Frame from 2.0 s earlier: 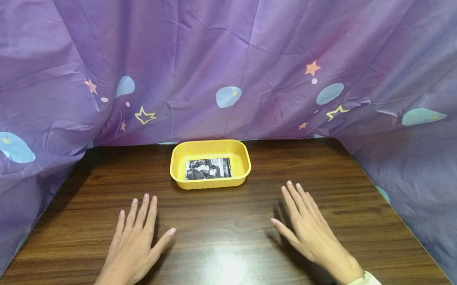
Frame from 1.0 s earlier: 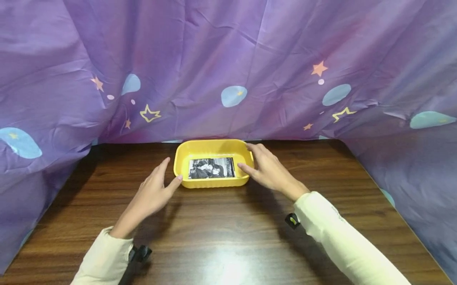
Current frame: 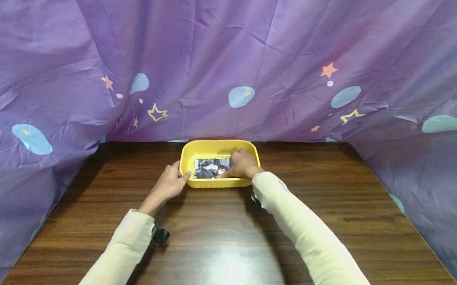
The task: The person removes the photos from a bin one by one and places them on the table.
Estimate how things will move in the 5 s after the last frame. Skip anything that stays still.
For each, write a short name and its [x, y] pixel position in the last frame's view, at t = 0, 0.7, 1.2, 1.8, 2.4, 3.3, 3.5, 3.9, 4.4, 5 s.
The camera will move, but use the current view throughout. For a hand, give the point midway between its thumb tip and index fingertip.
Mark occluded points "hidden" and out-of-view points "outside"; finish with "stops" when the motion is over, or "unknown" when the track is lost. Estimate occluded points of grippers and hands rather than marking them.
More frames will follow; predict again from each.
black-and-white close-up photo of a couple in dark clothes: [216, 168] [217, 167] [217, 165] [223, 157] [232, 174] [237, 210] stops
right hand: [232, 171] [234, 166] [238, 157] [247, 145] [256, 161] [259, 197] [259, 198] [260, 200] [259, 200] [256, 179]

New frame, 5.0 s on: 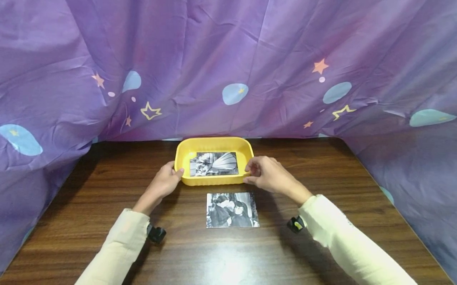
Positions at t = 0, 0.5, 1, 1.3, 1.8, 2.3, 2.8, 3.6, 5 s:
black-and-white photo of a flared white gown: [216, 163] [216, 163] [216, 163] [215, 164] [215, 163] [216, 161] [219, 156] [254, 143] [270, 166]
right hand: [251, 176] [234, 155] [230, 164] [228, 162] [228, 164] [231, 156] [236, 148] [276, 140] [287, 171]

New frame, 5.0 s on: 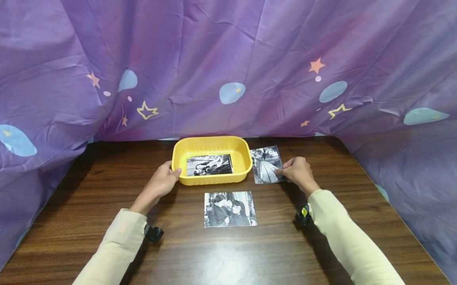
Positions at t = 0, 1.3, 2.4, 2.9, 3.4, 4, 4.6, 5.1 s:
black-and-white photo of an embracing couple: [209, 165] [209, 165] [209, 165] [209, 165] [210, 164] [210, 162] [210, 159] [214, 153]
right hand: [284, 170] [284, 170] [233, 150] [222, 163] [222, 167] [223, 159] [228, 149] [234, 141]

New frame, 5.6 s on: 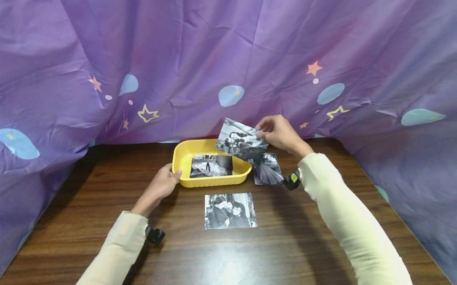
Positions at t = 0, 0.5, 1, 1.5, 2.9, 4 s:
black-and-white photo of an embracing couple: [243, 141] [280, 148] [294, 158] [299, 165] [298, 169] [296, 166]
right hand: [263, 135] [301, 145] [313, 160] [316, 170] [311, 163] [235, 155]

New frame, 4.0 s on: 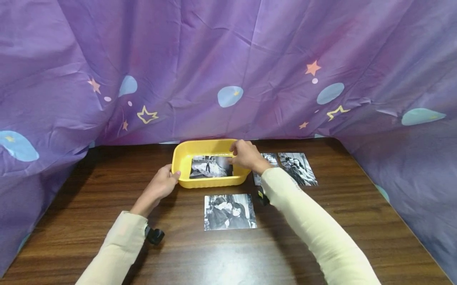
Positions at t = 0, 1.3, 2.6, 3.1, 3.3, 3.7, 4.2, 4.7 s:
black-and-white photo of a couple with a long dress train: [211, 166] [211, 163] [236, 153] [269, 173] [276, 185] [280, 199] [279, 204] [278, 205]
right hand: [235, 155] [229, 157] [259, 145] [290, 163] [297, 174] [299, 188] [298, 193] [301, 194]

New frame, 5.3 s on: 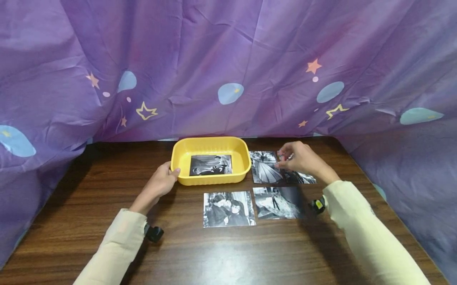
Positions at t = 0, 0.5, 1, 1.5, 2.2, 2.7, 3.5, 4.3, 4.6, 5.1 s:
dark gray black-and-white photo of a posing couple: [211, 165] [211, 165] [211, 165] [210, 164] [211, 161] [217, 154] [276, 140] [323, 155] [329, 163] [328, 169]
right hand: [282, 162] [237, 150] [225, 164] [226, 165] [229, 152] [237, 143] [297, 136] [342, 159] [346, 168] [345, 176]

